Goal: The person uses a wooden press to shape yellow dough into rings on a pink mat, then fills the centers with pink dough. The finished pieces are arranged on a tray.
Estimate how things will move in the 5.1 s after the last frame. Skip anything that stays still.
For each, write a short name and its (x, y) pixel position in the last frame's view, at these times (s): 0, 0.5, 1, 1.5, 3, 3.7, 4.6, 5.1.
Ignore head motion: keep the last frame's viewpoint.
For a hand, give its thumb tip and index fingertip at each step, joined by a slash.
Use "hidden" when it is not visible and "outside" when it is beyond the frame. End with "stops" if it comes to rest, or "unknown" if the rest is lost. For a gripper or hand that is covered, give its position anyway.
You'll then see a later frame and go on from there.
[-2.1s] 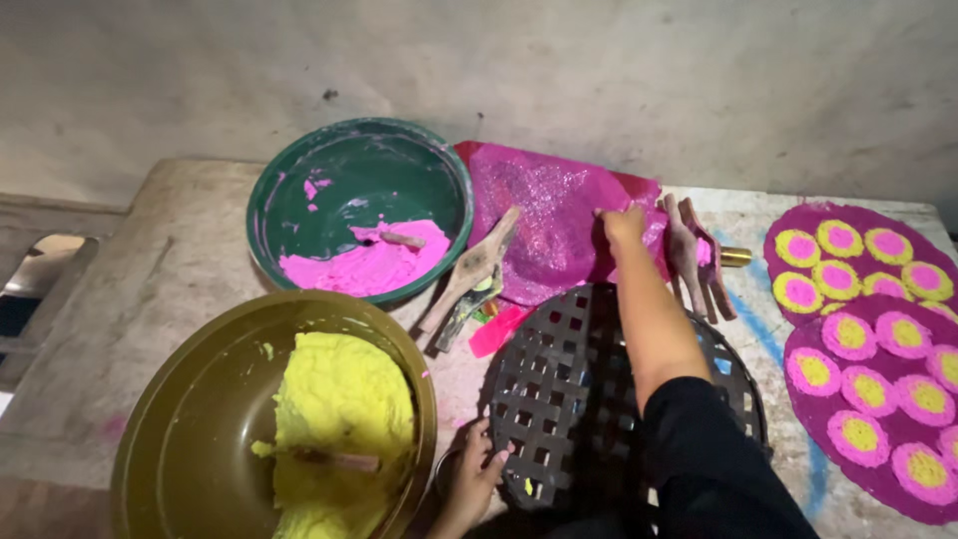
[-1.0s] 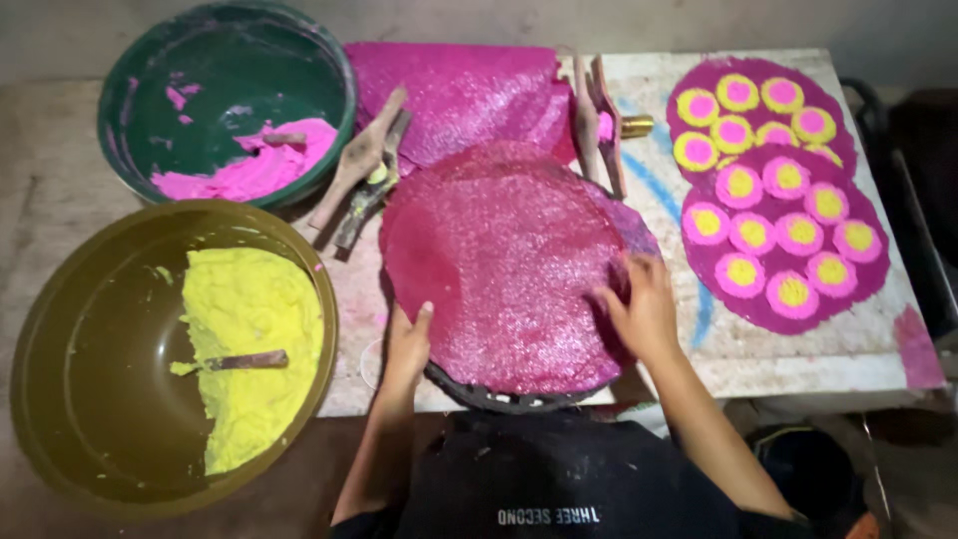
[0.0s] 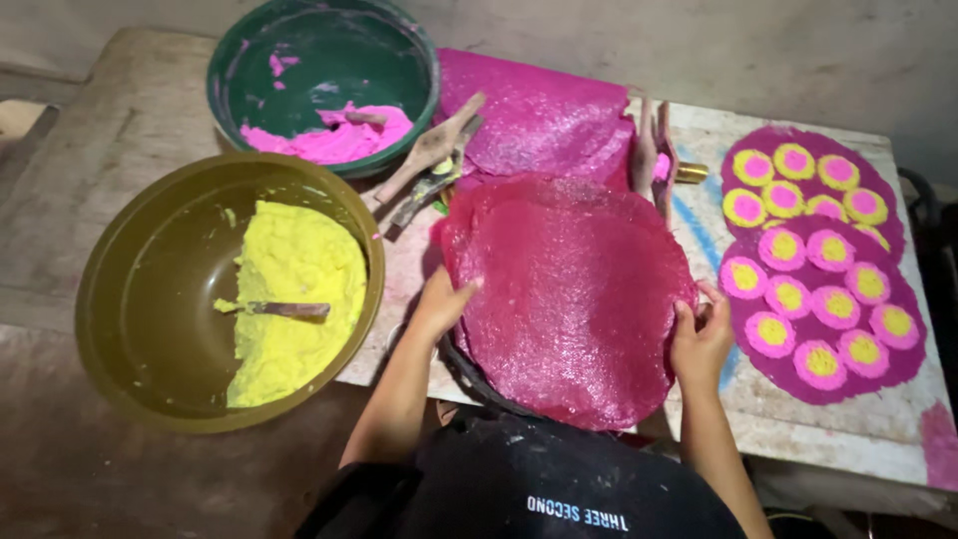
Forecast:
round pink mat: (569, 299) (534, 287) stops
wooden press with brass nozzle and yellow dough: (431, 162) (431, 162) (438, 168) (601, 209) (476, 290) (602, 236) (558, 399) (636, 526)
white plastic ring mold: (407, 343) (407, 343) (373, 382) (478, 340) (489, 335) (490, 326) (468, 270) (468, 270)
left hand: (479, 282)/(473, 264) (402, 364)/(399, 334) (372, 408)/(374, 403) (467, 361)/(474, 339) (373, 239)/(405, 248) (495, 342)/(460, 271) (564, 390)/(577, 362) (550, 514)/(561, 502)
right hand: (676, 304)/(700, 285) (424, 208)/(420, 214) (417, 182)/(415, 192) (607, 290)/(581, 276) (521, 306)/(530, 317) (649, 268)/(630, 305) (628, 451)/(642, 386) outside/(716, 512)

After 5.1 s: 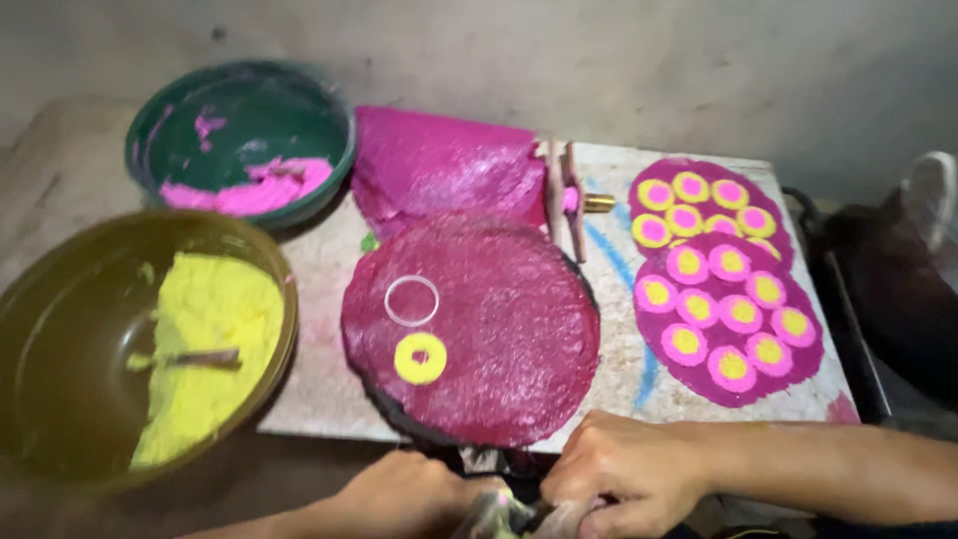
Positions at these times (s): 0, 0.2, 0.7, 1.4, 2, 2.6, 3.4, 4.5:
wooden press with brass nozzle and yellow dough: (516, 517) (479, 498) (160, 374) outside outside outside (83, 370) (11, 363)
wooden spatula with yellow dough: (192, 358) (192, 358) (156, 336) (107, 306) (141, 316) (155, 396) (95, 313) (135, 292)
left hand: (465, 521)/(478, 510) (406, 485)/(425, 469) (190, 434)/(192, 414) (34, 422)/outside (37, 424)/outside (20, 423)/outside (119, 366)/(104, 328) (68, 365)/(55, 345)
right hand: outside/(600, 503) (601, 510)/(612, 472) (186, 244)/(171, 190) (172, 298)/(174, 298) (198, 312)/(203, 306) (211, 382)/(200, 382) (125, 344)/(101, 340) (209, 306)/(170, 294)

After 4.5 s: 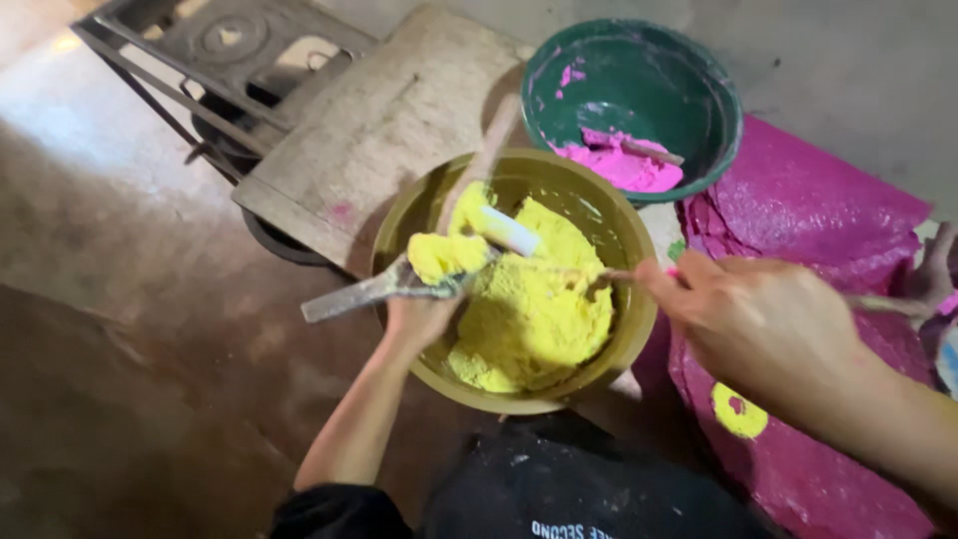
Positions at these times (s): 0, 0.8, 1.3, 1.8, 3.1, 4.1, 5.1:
round pink mat: (808, 442) (808, 442) (808, 442) (808, 442) (808, 442) outside outside
black round lattice tray: hidden hidden hidden hidden hidden outside (925, 364)
wooden press with brass nozzle and yellow dough: (442, 255) (496, 294) (493, 289) (484, 252) (653, 311) (886, 433) outside
white plastic ring mold: (742, 334) (742, 334) (742, 334) (742, 334) (742, 334) (742, 334) (763, 376)
wooden spatula with yellow dough: (704, 284) (653, 277) (634, 293) (506, 214) (515, 300) stops
left hand: (477, 275)/(472, 253) (516, 314)/(513, 262) (499, 289)/(504, 242) (490, 245)/(455, 195) (603, 379)/(645, 346) (868, 443)/(870, 416) (749, 403)/(754, 399)
right hand: (697, 306)/(651, 274) (632, 305)/(603, 288) (594, 312)/(563, 278) (558, 278)/(533, 230) (777, 272)/(767, 170) outside/(868, 495) outside/(927, 510)

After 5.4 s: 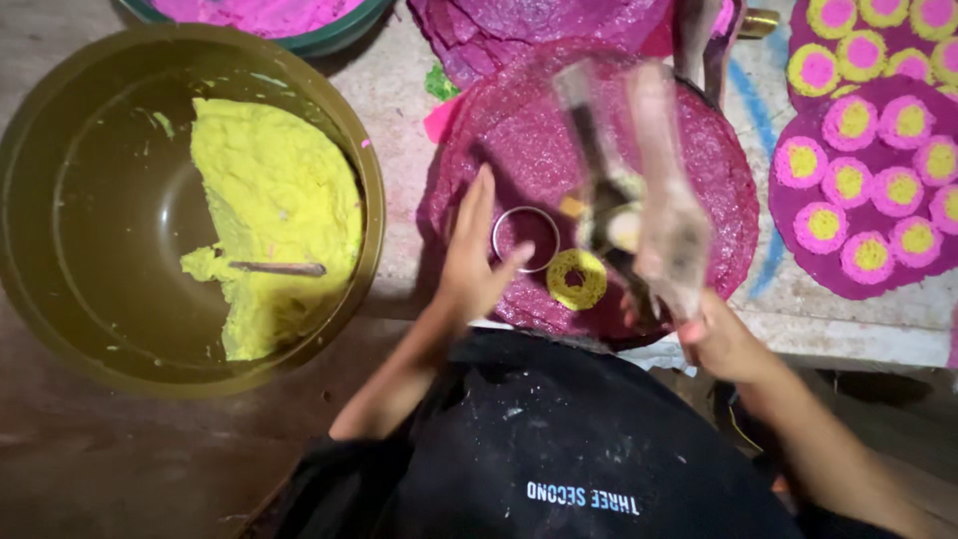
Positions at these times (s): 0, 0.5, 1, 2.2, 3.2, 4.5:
wooden press with brass nozzle and yellow dough: (636, 225) (600, 223) (551, 217) (665, 175) (755, 216) (505, 151)
white plastic ring mold: (525, 240) (525, 240) (525, 240) (525, 240) (528, 241) (500, 185)
left hand: (532, 245)/(487, 167) (466, 162)/(475, 117) (407, 151)/(430, 141) (521, 166)/(551, 162) (540, 276)/(506, 187) (355, 80)/(395, 93)
right hand: (677, 325)/(633, 285) (676, 224)/(650, 278) (608, 219)/(626, 286) (746, 201)/(702, 254) (823, 292)/(705, 260) (555, 151)/(591, 210)

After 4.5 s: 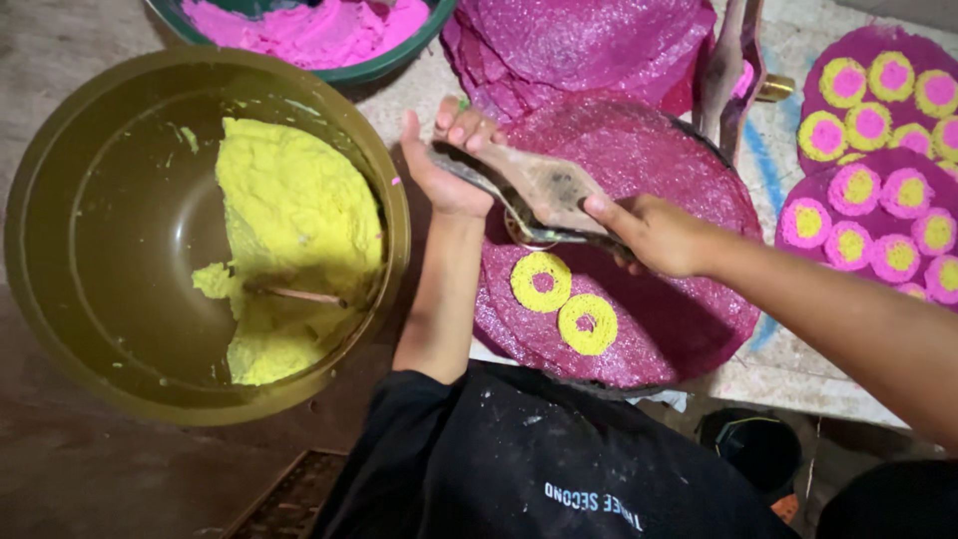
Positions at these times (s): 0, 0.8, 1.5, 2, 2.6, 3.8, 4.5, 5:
wooden press with brass nozzle and yellow dough: (542, 195) (542, 195) (782, 247) (819, 263) (723, 511) outside (137, 367) (86, 380)
white plastic ring mold: (531, 228) (531, 228) (538, 219) (588, 175) stops
wooden spatula with yellow dough: (287, 293) (287, 293) (287, 293) (287, 293) (287, 293) (250, 295) (276, 330) (304, 272)
left hand: (407, 114)/(443, 130) (439, 118)/(458, 133) (557, 244)/(519, 165) (617, 223)/(597, 115) (698, 480)/(711, 467) outside (159, 374)/(149, 318) (135, 392)/(85, 324)
right hand: (591, 200)/(619, 258) (595, 204)/(621, 252) (824, 312)/(725, 309) (847, 354)/(754, 330) outside/(877, 478) (262, 321)/(263, 280) (161, 397)/(112, 377) (215, 370)/(196, 346)

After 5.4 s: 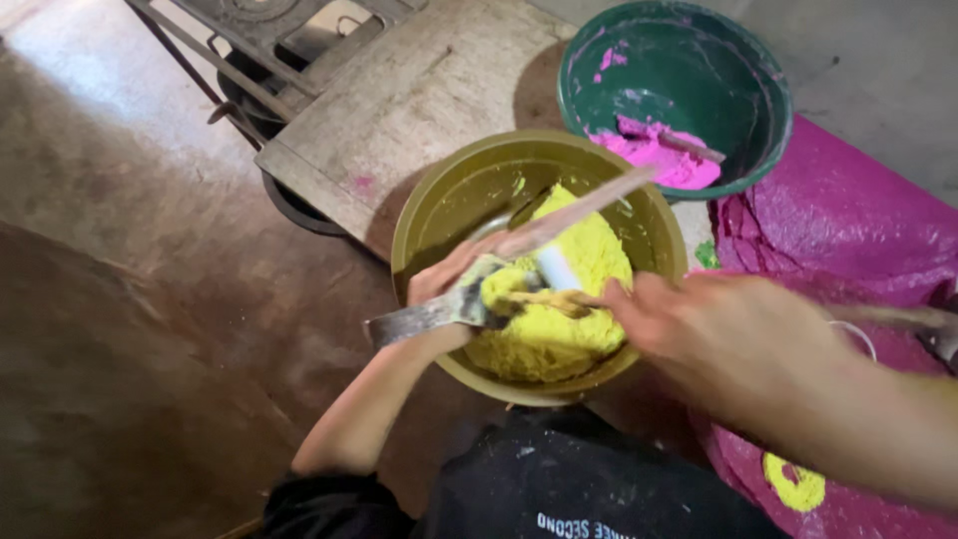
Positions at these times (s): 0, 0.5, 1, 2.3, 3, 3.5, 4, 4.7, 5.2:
round pink mat: (853, 389) (853, 389) (853, 389) (853, 389) (853, 389) (826, 386) (832, 387) (921, 365) (921, 365)
black round lattice tray: (840, 401) (840, 401) (840, 401) (840, 401) (840, 401) (818, 392) (818, 386) (900, 372) (900, 372)
wooden press with brass nozzle and yellow dough: (486, 284) (494, 273) (480, 218) (703, 339) (853, 449) outside (949, 481) outside (896, 422)
white plastic ring mold: (847, 344) (847, 344) (847, 344) (847, 344) (847, 344) (847, 344) (779, 335) (788, 375) (904, 357)
wooden spatula with yellow dough: (718, 308) (711, 302) (544, 215) hidden (559, 281) stops
yellow dough ring: (795, 479) (795, 479) (795, 479) (795, 479) (795, 479) (770, 428) (894, 459) outside outside
yellow dough ring: (771, 408) (771, 408) (771, 408) (771, 408) (771, 408) (741, 369) (848, 463) outside outside
yellow dough ring: (775, 362) (775, 362) (775, 362) (775, 362) (775, 362) (754, 317) (761, 414) (832, 435) (832, 435)
left hand: (503, 278)/(498, 221) (497, 267)/(497, 211) (481, 217)/(470, 185) (650, 382)/(674, 332) (807, 466)/(838, 464) (770, 260)/(771, 255) (707, 401)/(696, 358) (763, 406)/(775, 400) (837, 302)/(925, 288)
right hand: (664, 330)/(631, 297) (658, 329)/(631, 298) (602, 279)/(577, 224) (886, 312)/(884, 189) outside outside outside/(901, 524) outside/(925, 523) outside/(858, 517)

